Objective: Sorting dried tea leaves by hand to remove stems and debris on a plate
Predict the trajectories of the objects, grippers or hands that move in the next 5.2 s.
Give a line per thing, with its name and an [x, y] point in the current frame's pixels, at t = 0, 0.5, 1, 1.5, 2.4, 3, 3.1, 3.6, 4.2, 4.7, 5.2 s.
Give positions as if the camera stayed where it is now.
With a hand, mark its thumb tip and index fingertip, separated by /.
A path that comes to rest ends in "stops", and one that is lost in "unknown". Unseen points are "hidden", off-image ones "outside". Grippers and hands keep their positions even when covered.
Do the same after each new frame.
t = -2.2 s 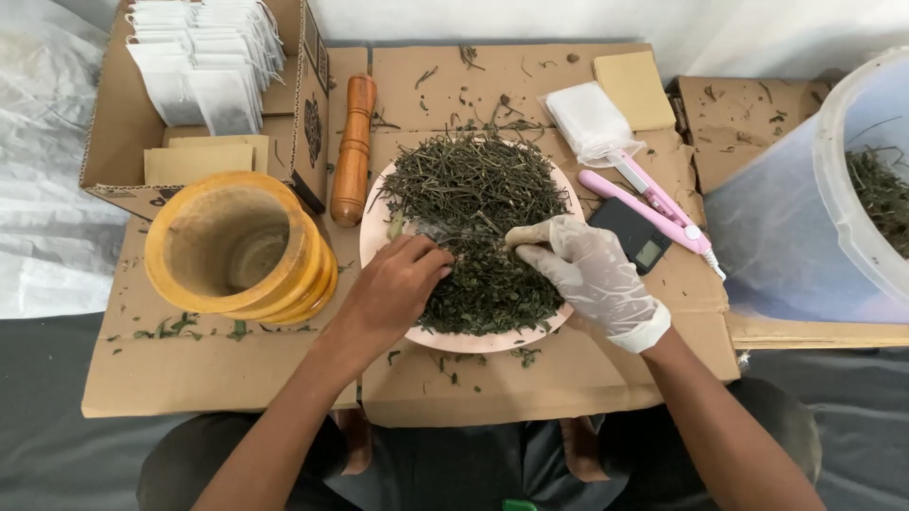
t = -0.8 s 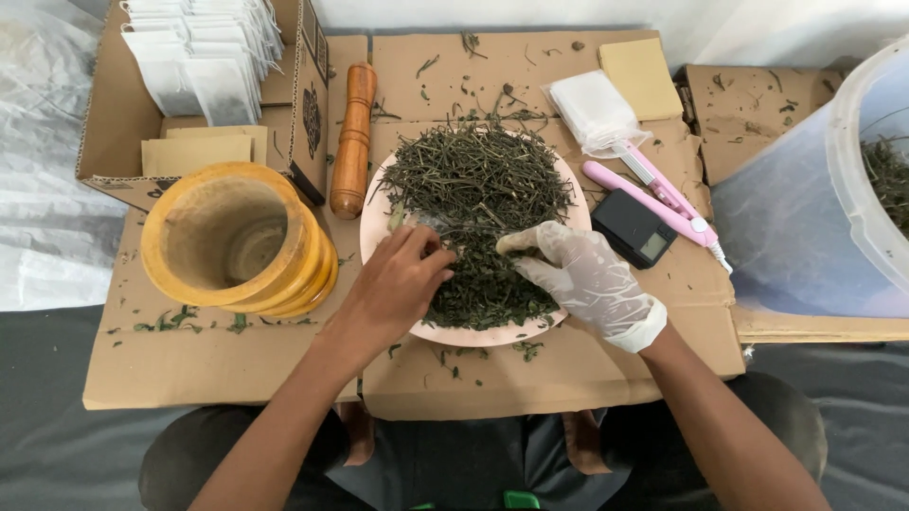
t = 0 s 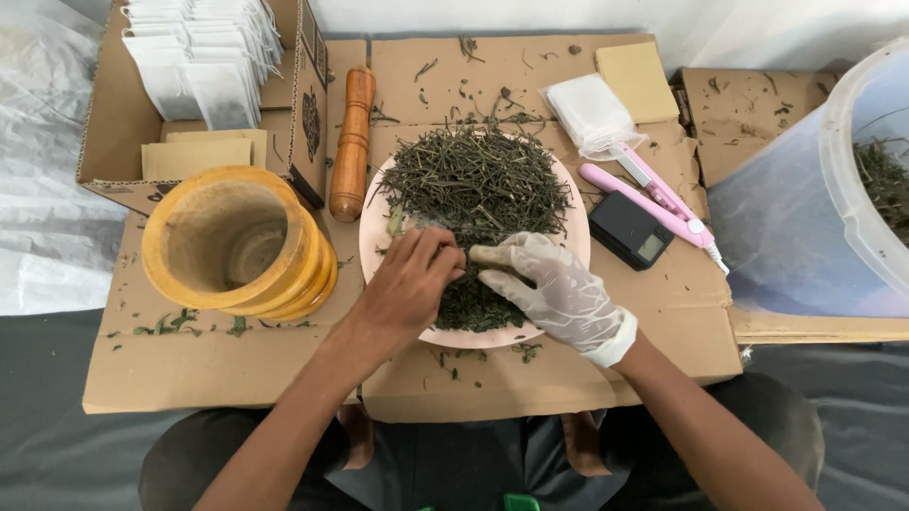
small dried tea stem: [467, 260] [480, 265] [515, 147] hidden hidden hidden hidden hidden hidden hidden hidden
small dried tea stem: hidden hidden hidden hidden hidden hidden hidden [476, 268] [475, 259] [513, 175] hidden
left hand: [459, 261]/[451, 267] [467, 270]/[460, 266] [439, 243]/[434, 246] [412, 266]/[418, 263] [463, 271]/[469, 267] [431, 250]/[441, 252] [430, 246]/[436, 253] [469, 267]/[479, 264] [461, 262]/[477, 257] [432, 241]/[435, 234] [394, 271]/[405, 265]
right hand: [486, 281]/[475, 257] [494, 277]/[489, 261] [516, 159]/[518, 146] [503, 298]/[490, 266] [475, 301]/[467, 260] [494, 293]/[478, 270] [494, 289]/[479, 266] [490, 283]/[477, 265] [487, 289]/[482, 260] [515, 187]/[517, 175] [478, 293]/[466, 262]

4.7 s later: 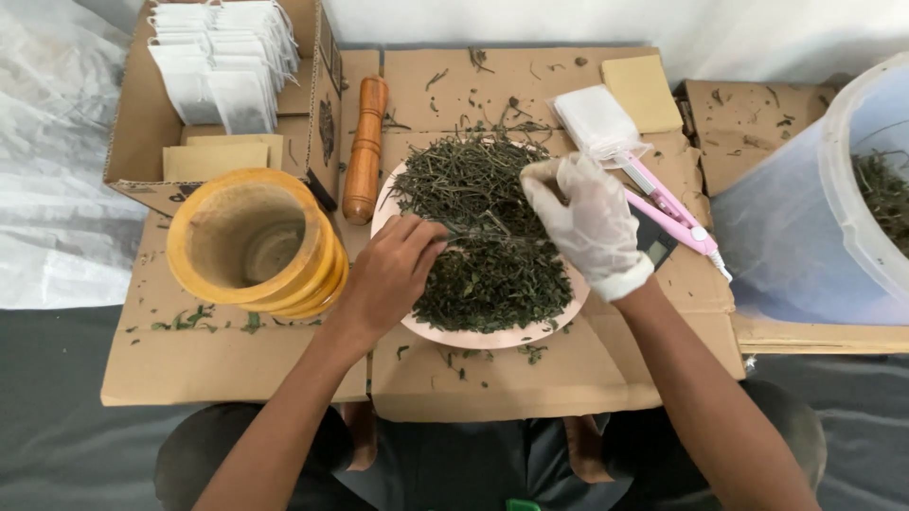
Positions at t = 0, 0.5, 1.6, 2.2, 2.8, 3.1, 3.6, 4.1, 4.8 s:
small dried tea stem: hidden hidden hidden hidden hidden hidden hidden [483, 264] [500, 166]
left hand: [442, 242]/[445, 235] [404, 271]/[415, 266] [455, 264]/[452, 278] [426, 266]/[423, 266] [437, 259]/[438, 262] [471, 271]/[470, 268] [454, 273]/[452, 275] [468, 272]/[466, 272] [430, 229]/[429, 225]
right hand: [524, 190]/[527, 178] [487, 294]/[476, 263] [486, 286]/[475, 240] [494, 283]/[489, 261] [482, 281]/[476, 252] [481, 288]/[476, 270] [498, 265]/[490, 249] [485, 274]/[480, 254] [502, 180]/[503, 168]

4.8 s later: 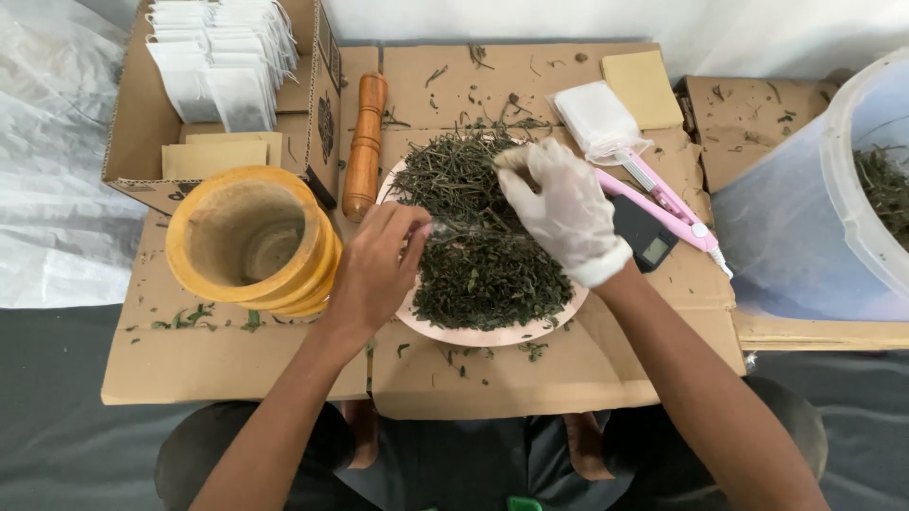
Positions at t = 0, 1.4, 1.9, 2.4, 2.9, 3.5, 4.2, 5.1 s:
left hand: [428, 228]/[427, 224] [441, 252]/[436, 255] [468, 261]/[460, 264] [463, 258]/[457, 263] [446, 250]/[433, 252] [436, 256]/[434, 259] [438, 250]/[432, 250] [453, 254]/[446, 257]
right hand: [500, 180]/[501, 169] [487, 283]/[480, 272] [479, 274]/[473, 260] [476, 280]/[478, 255] [512, 224]/[505, 220] [490, 283]/[479, 252] [496, 283]/[489, 264] [486, 273]/[478, 251]

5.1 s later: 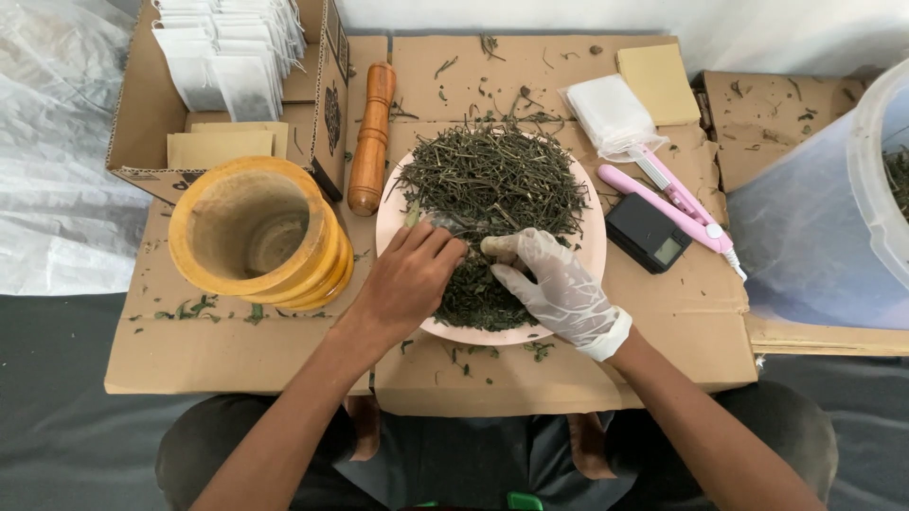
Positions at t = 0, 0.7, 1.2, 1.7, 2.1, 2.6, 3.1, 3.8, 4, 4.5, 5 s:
small dried tea stem: hidden hidden hidden [495, 260] [492, 256] [498, 248] [497, 249] [488, 172] [454, 139] hidden hidden
left hand: [461, 252]/[453, 255] [457, 249]/[463, 247] [452, 249]/[463, 258] [495, 273]/[489, 267] [483, 266]/[479, 267] [477, 258]/[486, 224] [486, 262]/[490, 244] [444, 215]/[442, 219] [425, 204]/[434, 218] [457, 240]/[458, 241] [468, 276]/[466, 270]
right hand: [495, 272]/[486, 250] [498, 285]/[485, 275] [494, 276]/[485, 261] [507, 254]/[497, 248] [491, 269]/[491, 234] [509, 257]/[504, 237] [509, 253]/[507, 237] [495, 181]/[492, 173] [453, 144]/[454, 133] [511, 231]/[496, 221] [508, 294]/[498, 275]

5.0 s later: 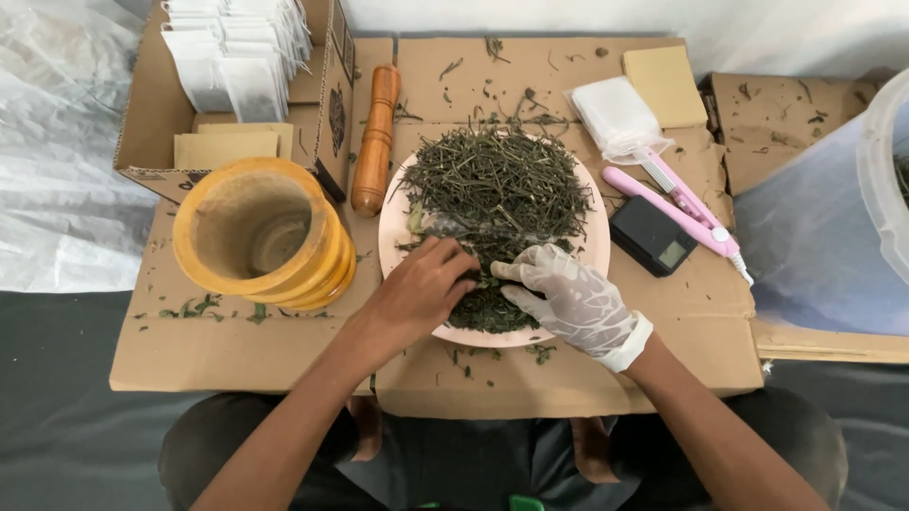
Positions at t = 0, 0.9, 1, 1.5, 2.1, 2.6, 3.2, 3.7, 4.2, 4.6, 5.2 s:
left hand: [470, 279]/[467, 273] [472, 281]/[463, 288] [471, 279]/[462, 284] [475, 292]/[467, 289] [471, 279]/[470, 281] [470, 270]/[474, 268] [469, 264]/[468, 265] [461, 260]/[466, 263] [467, 260]/[466, 262] [470, 263]/[470, 263] [476, 266]/[479, 264]
right hand: [509, 297]/[499, 278] [519, 279]/[508, 266] [518, 283]/[510, 268] [520, 277]/[514, 266] [514, 295]/[511, 276] [523, 275]/[520, 264] [532, 271]/[515, 263] [521, 296]/[517, 276] [501, 317]/[494, 306] [500, 311]/[493, 302] [514, 290]/[499, 282]

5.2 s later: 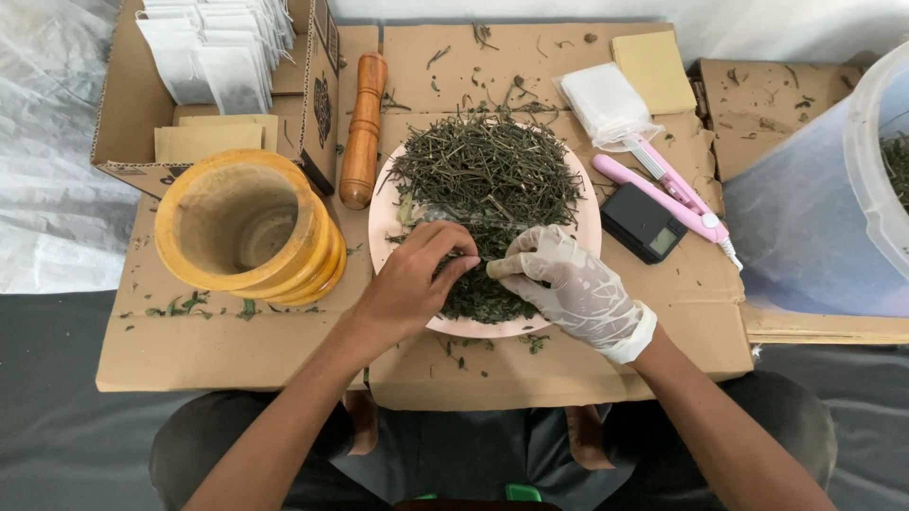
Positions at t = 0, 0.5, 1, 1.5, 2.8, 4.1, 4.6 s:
left hand: [470, 254]/[474, 252] [467, 253]/[470, 255] [477, 253]/[473, 254] [484, 258]/[492, 258] [459, 243]/[471, 231] [465, 257]/[464, 252] [471, 230]/[476, 226]
right hand: [509, 278]/[494, 270] [512, 280]/[497, 262] [509, 268]/[499, 257] [499, 267]/[494, 250] [524, 255]/[514, 235] [514, 271]/[509, 253] [534, 248]/[519, 232]

